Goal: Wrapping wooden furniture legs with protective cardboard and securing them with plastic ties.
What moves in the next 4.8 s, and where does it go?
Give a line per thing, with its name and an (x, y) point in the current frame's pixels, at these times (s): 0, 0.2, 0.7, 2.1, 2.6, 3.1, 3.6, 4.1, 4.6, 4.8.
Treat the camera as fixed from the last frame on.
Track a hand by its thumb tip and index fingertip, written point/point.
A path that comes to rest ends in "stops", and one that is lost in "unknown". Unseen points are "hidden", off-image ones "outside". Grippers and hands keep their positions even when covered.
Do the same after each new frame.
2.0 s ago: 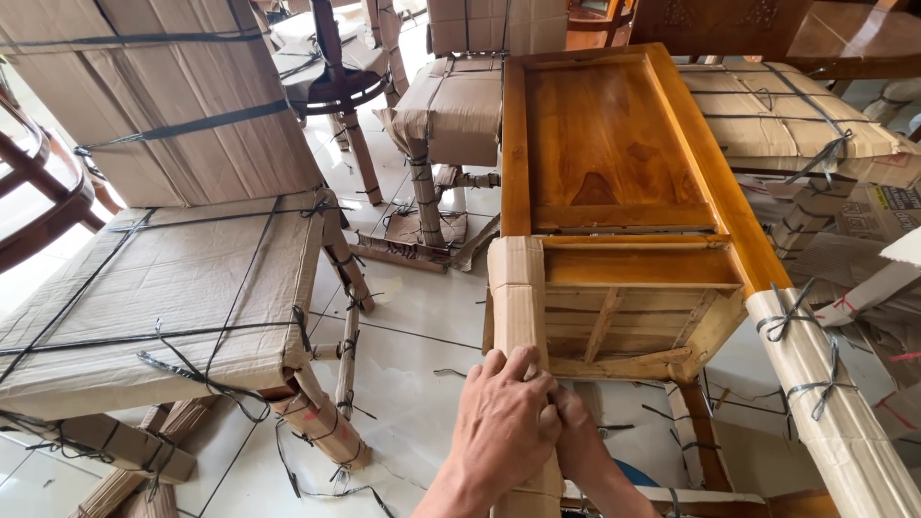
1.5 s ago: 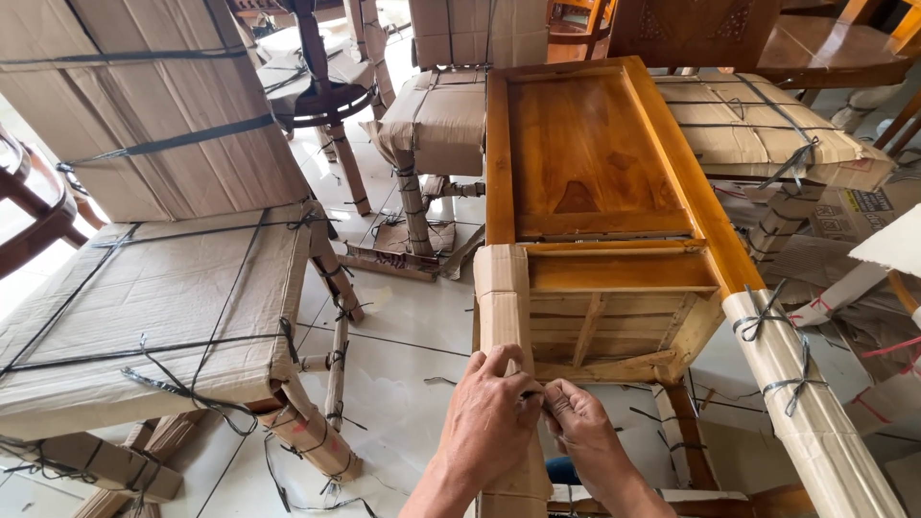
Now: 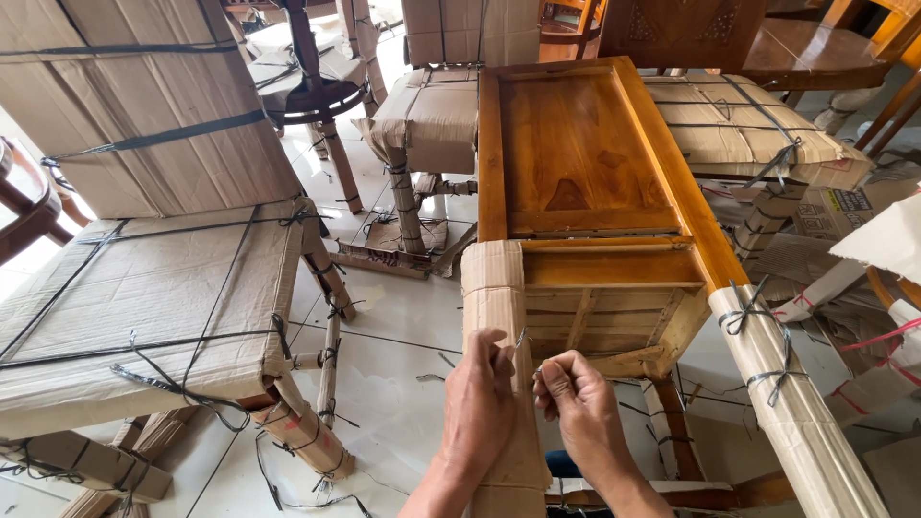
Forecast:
black plastic tie: (527, 360) (521, 354) hidden (474, 380) (493, 371) (514, 365) (514, 380) (530, 384) (541, 355) (528, 349)
left hand: (505, 359)/(504, 341) (508, 357)/(504, 330) (519, 367)/(517, 333) (441, 382)/(455, 386) (491, 394)/(493, 366) (504, 384)/(512, 374) (519, 378)/(528, 364) (521, 395)/(540, 374) (524, 376)/(532, 375) (521, 363)/(524, 369)
right hand: (546, 372)/(536, 384) (519, 373)/(513, 386) (514, 379)/(504, 376) (510, 356)/(500, 384) (506, 360)/(493, 373) (519, 380)/(517, 343) (534, 393)/(524, 356) (540, 381)/(533, 336) (573, 357)/(567, 322) (558, 373)/(545, 345)

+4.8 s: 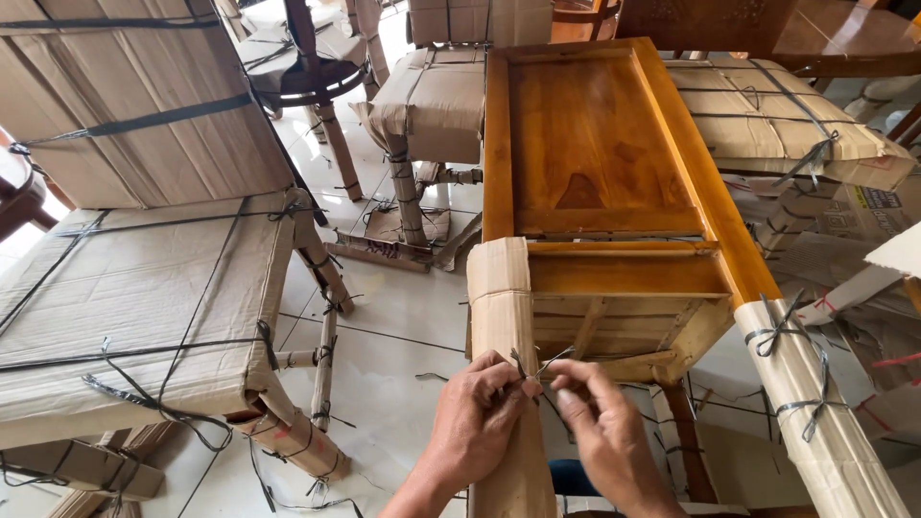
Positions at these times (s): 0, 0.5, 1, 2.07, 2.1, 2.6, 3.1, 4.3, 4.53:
black plastic tie: (532, 374) (538, 374) (538, 374) (525, 396) (525, 397) (526, 392) (524, 373) (531, 378) (530, 389)
left hand: (525, 393)/(528, 399) (530, 393)/(541, 390) (539, 390)/(540, 387) (536, 423)/(472, 347) (532, 428)/(464, 353) (522, 433)/(485, 383) (532, 413)/(500, 375) (533, 409)/(541, 406) (531, 399)/(530, 407)
right hand: (565, 401)/(550, 368) (532, 405)/(525, 396) (527, 400)/(521, 383) (536, 379)/(530, 410) (537, 379)/(531, 411) (539, 374)/(531, 409) (525, 372)/(519, 397) (521, 373)/(521, 374) (536, 386)/(523, 358)

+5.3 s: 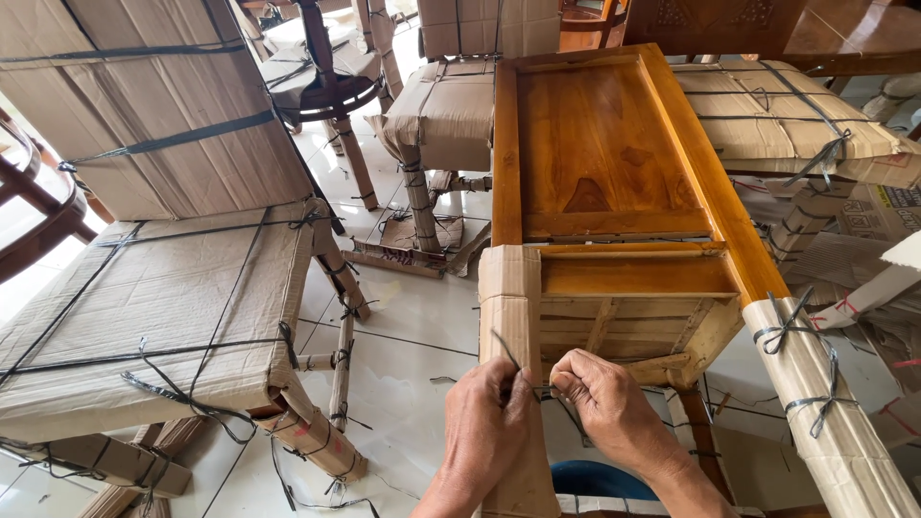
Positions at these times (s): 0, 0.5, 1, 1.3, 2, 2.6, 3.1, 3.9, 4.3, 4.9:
black plastic tie: (540, 390) (533, 385) (516, 378) (511, 376) (518, 397) (523, 392) (512, 395) (506, 398) (501, 403) (513, 408)
left hand: (523, 380)/(514, 395) (521, 381)/(517, 387) (512, 373)/(509, 385) (506, 369)/(502, 379) (524, 416)/(520, 397) (520, 401)/(517, 400) (493, 387)/(485, 403) (474, 372)/(487, 383) (473, 370)/(484, 392) (478, 364)/(484, 388)
right hand: (554, 375)/(565, 395) (546, 385)/(546, 380) (526, 395)/(522, 368) (533, 406)/(516, 376) (530, 389)/(528, 406) (531, 383)/(543, 394) (546, 392)/(554, 420) (564, 391)/(561, 422) (523, 377)/(520, 409) (547, 378)/(544, 414)

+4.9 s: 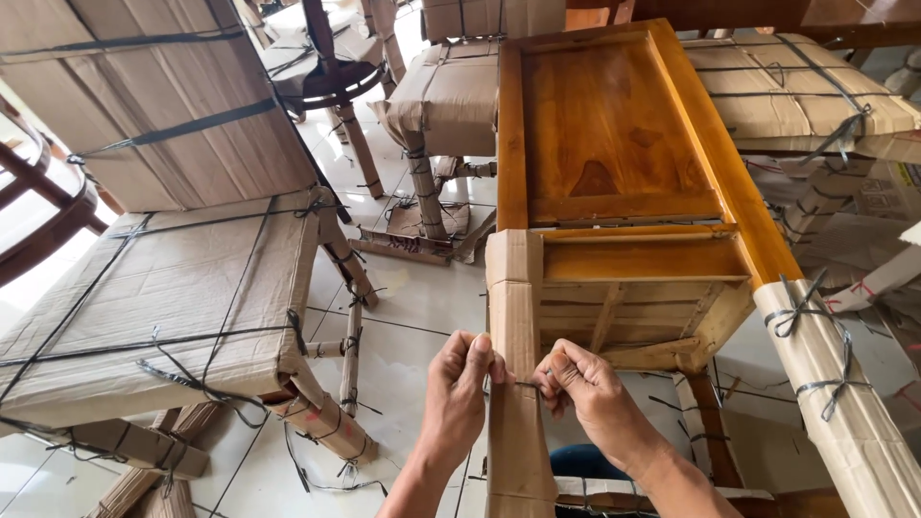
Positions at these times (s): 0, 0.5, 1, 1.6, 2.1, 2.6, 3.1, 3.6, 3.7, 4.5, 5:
black plastic tie: (520, 383) (528, 375) (508, 376) (518, 374) (529, 372) (546, 376) (558, 372) (551, 370) (552, 368) (541, 364) (538, 362)
left hand: (485, 339)/(490, 364) (519, 318)/(523, 334) (427, 324)/(432, 356) (508, 377)/(518, 369) (519, 347)/(524, 375) (541, 362)/(535, 372) (544, 388)/(550, 375) (535, 384)/(545, 379) (532, 383)/(545, 376) (540, 367)/(536, 365) (537, 356)/(533, 354)
right hand: (553, 353)/(550, 388) (548, 364)/(542, 393) (544, 362)/(542, 390) (546, 358)/(541, 387) (549, 355)/(541, 385) (565, 363)/(564, 380) (584, 362)/(574, 373) (570, 363)/(547, 329) (559, 368)/(543, 354) (542, 381)/(536, 371) (541, 377)/(546, 364)

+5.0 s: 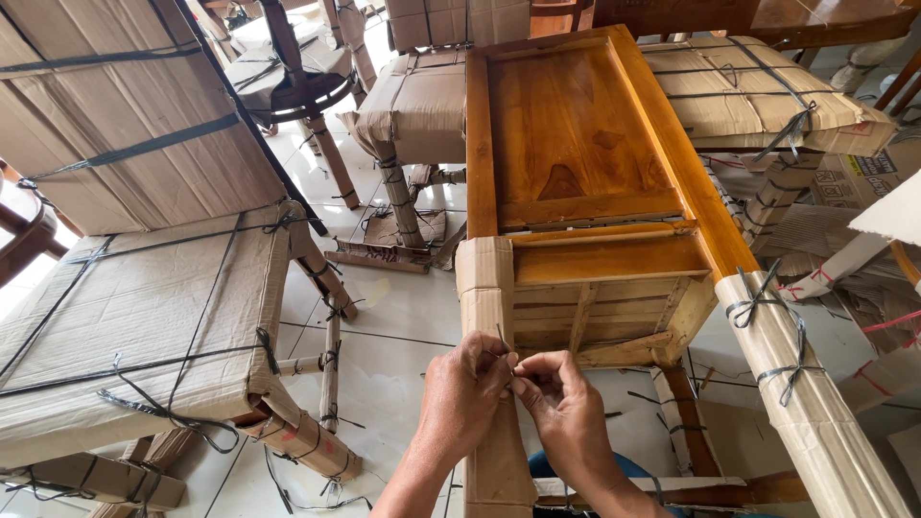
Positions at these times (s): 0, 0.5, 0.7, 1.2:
left hand: (508, 365)/(505, 363) (494, 386)/(485, 330) (496, 394)/(486, 341) (499, 391)/(508, 384)
right hand: (515, 386)/(519, 372) (518, 389)/(515, 378) (521, 387)/(516, 383) (521, 381)/(511, 391)

